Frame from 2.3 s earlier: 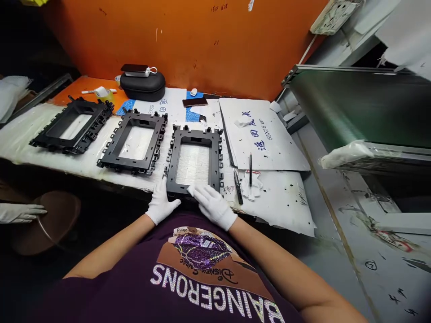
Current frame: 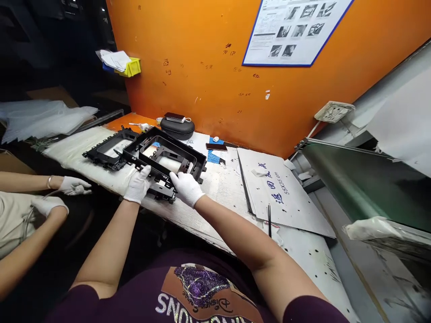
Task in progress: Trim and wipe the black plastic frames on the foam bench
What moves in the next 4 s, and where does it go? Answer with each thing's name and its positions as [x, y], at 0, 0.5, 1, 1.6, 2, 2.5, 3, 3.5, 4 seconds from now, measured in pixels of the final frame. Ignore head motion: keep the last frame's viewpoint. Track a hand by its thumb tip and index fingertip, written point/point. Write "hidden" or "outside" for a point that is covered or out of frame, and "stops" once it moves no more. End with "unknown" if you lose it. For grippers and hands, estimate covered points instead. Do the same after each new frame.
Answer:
folded white wiping cloth: hidden hidden [250, 222] [250, 222] [251, 220] [274, 225] [272, 212] [272, 211] [279, 221]
right hand: [179, 186]/[172, 176] [174, 180]/[167, 177] [182, 188]/[178, 181] [255, 242]/[248, 232] [242, 233]/[241, 222] [285, 233]/[280, 224] [298, 220]/[283, 212] [282, 220]/[280, 207] [282, 232]/[283, 234]

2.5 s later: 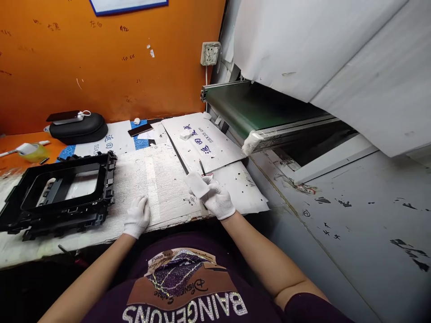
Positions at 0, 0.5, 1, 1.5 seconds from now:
folded white wiping cloth: [197, 185] [186, 178] [183, 178] [182, 188]
right hand: [204, 187]/[200, 181] [201, 174]/[193, 173] [189, 183]/[189, 170] [189, 196]/[185, 200]

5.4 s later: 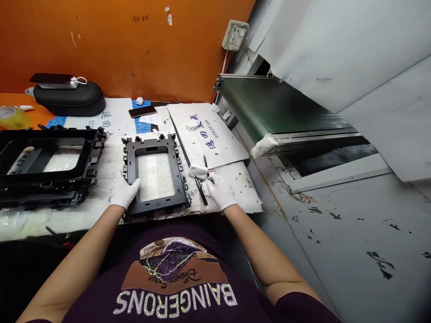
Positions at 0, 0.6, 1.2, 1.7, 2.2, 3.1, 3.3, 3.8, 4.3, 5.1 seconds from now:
black plastic frame: hidden [161, 174] [165, 167] [170, 160] [148, 174] stops
black trimming knife: [201, 191] [201, 191] [201, 191] [201, 191] [199, 189] [180, 157] [181, 156] [182, 155] stops
thin black pencil: [206, 165] [207, 164] [218, 167] [209, 163] [212, 168] stops
right hand: [206, 181]/[202, 181] [208, 169]/[207, 160] [218, 167]/[213, 159] [209, 167]/[206, 163] [201, 195]/[195, 190] [181, 158]/[177, 156] [180, 156]/[178, 157] [179, 156]/[183, 159] [179, 157]/[183, 160] [183, 156]/[184, 156]

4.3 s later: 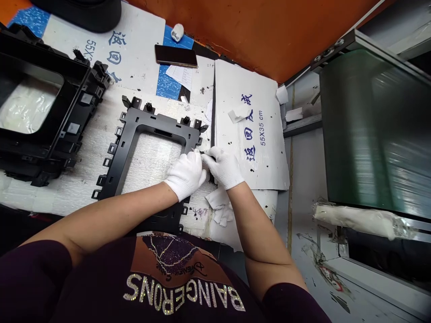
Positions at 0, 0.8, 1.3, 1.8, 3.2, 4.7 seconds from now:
black plastic frame: [152, 163] [150, 165] [155, 173] [167, 187] [160, 230] hidden
black trimming knife: [207, 155] [212, 158] [206, 181] [218, 207] outside [184, 318]
left hand: [201, 169]/[194, 151] [198, 163]/[190, 140] [179, 191]/[175, 176] [186, 261]/[194, 218] outside/[163, 287] unknown
right hand: [201, 155]/[205, 161] [210, 160]/[209, 158] [203, 187]/[199, 185] [217, 219]/[207, 213] outside outside

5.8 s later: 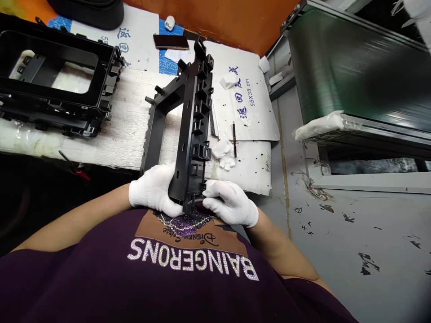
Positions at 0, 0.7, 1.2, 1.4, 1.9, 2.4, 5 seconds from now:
black plastic frame: [181, 128] [179, 127] [181, 122] [182, 119] [185, 121] [182, 120] hidden
black trimming knife: [207, 196] [207, 197] [222, 192] [218, 202] [211, 203] [202, 202] [252, 198]
right hand: [203, 200]/[211, 204] [204, 198]/[212, 204] [216, 194]/[212, 191] [224, 212]/[207, 194] [209, 204]/[214, 208] [203, 203]/[205, 208] [232, 195]/[236, 197]

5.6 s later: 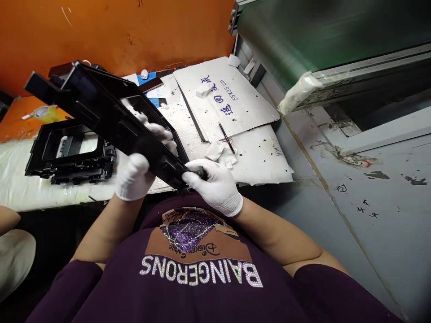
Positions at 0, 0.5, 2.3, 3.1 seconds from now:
black plastic frame: [118, 121] [114, 138] hidden [127, 126]
black trimming knife: [198, 172] [193, 193] [204, 180] [222, 166]
left hand: [137, 157]/[144, 121] [138, 168]/[142, 148] unknown
right hand: [181, 172]/[178, 169] [204, 199]/[189, 193] [207, 185]/[194, 182] [204, 167]/[206, 169]

